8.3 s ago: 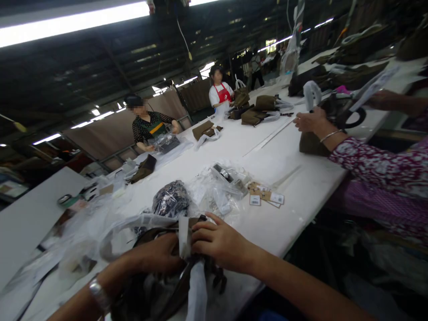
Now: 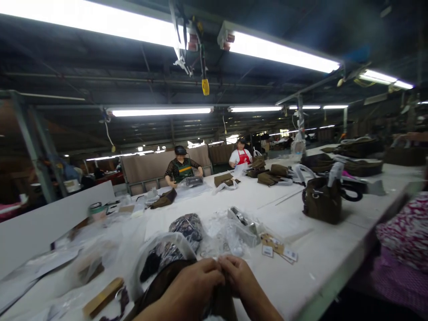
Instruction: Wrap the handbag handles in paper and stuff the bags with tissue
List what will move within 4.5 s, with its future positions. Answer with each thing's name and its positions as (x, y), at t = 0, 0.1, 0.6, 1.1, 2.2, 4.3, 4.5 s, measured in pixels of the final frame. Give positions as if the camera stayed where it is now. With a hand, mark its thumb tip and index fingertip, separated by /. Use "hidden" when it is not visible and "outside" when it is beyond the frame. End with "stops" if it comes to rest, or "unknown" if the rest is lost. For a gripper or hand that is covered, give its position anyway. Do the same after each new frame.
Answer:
olive handbag with wrapped handles: (181, 292) (181, 289) (188, 301) outside outside outside outside
right hand: (218, 257)/(221, 271) (218, 256)/(223, 270) (221, 255)/(220, 263) (232, 245)/(234, 251) (203, 284)/(206, 260) unknown

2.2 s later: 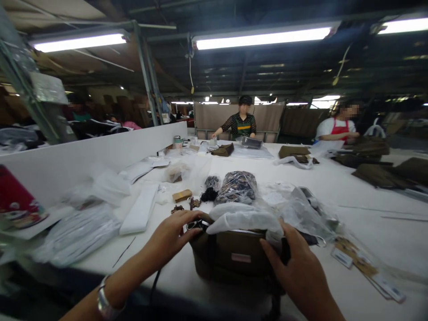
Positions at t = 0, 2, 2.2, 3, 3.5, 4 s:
olive handbag with wrapped handles: (237, 254) (232, 254) (226, 252) (215, 253) (215, 252) (219, 247)
left hand: (197, 230)/(203, 218) (182, 219)/(183, 217) (181, 216)/(182, 216) (174, 225)/(182, 207) (178, 241)/(183, 210) (181, 227)/(181, 210)

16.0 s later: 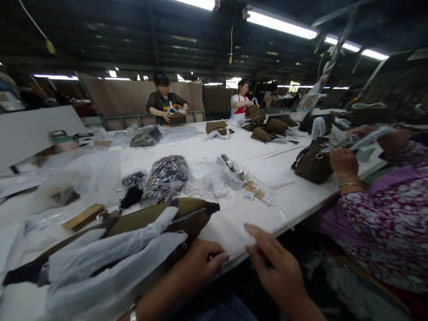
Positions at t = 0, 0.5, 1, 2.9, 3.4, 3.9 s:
olive handbag with wrapped handles: (117, 254) (117, 254) (138, 229) (144, 222) (146, 223) (148, 223)
left hand: (228, 258)/(223, 274) (198, 231)/(200, 226) (179, 232)/(171, 223) unknown
right hand: (252, 243)/(247, 226) (222, 231)/(217, 232) (205, 225)/(202, 227) (190, 219)/(186, 217) (221, 219)/(213, 214) (196, 228)/(195, 222)

